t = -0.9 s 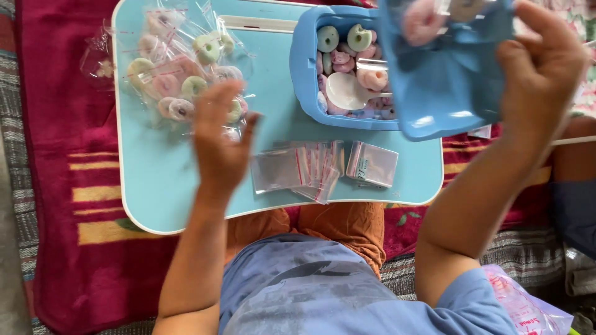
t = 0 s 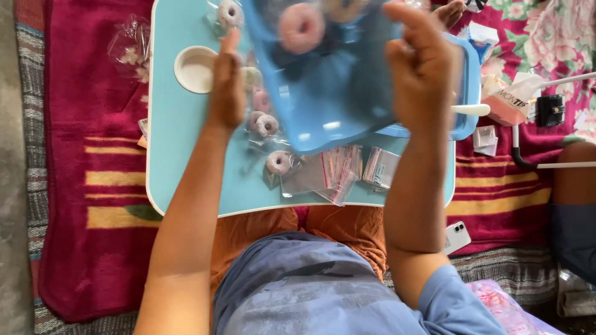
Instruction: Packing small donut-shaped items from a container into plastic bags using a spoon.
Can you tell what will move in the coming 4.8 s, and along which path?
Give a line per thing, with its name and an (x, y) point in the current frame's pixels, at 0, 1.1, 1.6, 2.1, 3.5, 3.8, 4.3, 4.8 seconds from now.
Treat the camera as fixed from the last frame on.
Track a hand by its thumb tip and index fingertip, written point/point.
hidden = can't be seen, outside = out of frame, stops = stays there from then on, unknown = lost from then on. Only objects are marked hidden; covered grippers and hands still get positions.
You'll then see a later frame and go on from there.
blue plastic lid tray: (321, 70) (189, 68) stops
bagged white donut: (229, 13) (229, 13) (236, 11) hidden hidden hidden (183, 93) (183, 93)
bagged pale pink donut: (266, 125) (266, 125) (266, 125) (266, 125) (272, 115) (237, 89) (214, 78) (214, 78)
pile of bagged pastel donuts: (258, 93) (286, 77) stops
left hand: (230, 58)/(231, 32) outside (244, 18)/outside unknown
right hand: (391, 45)/(385, 12) (347, 176)/(347, 153) (395, 196)/(391, 185) (376, 185)/(373, 175) (360, 182)/(348, 174) (357, 180)/(351, 176) (352, 184)/(346, 180) (352, 189)/(343, 183)

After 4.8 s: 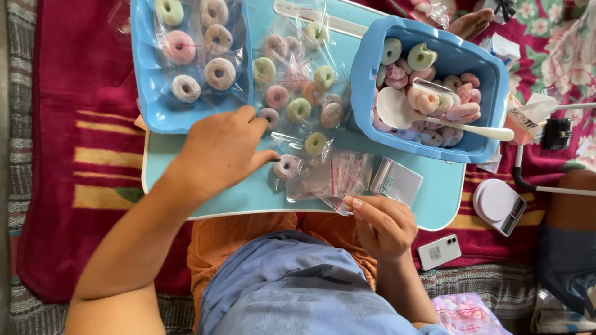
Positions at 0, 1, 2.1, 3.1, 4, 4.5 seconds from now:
bagged white donut: (185, 88) hidden (184, 88) (173, 55) stops
bagged pale lilac donut: (286, 167) (227, 96) (223, 91) (216, 74) stops
bagged green donut: (317, 143) (317, 143) (317, 143) (317, 143) (318, 148) (206, 118)
left hand: (273, 157)/(256, 140) (206, 74)/(217, 65) (199, 122)/(195, 114) (198, 121)/(186, 91) (301, 145)/(294, 133) (189, 93)/(212, 106)
right hand: (355, 208)/(346, 200) (356, 204)/(348, 200) (228, 103)/(223, 114) (239, 140)/(233, 124) (312, 164)/(317, 131) (282, 175)/(288, 145)

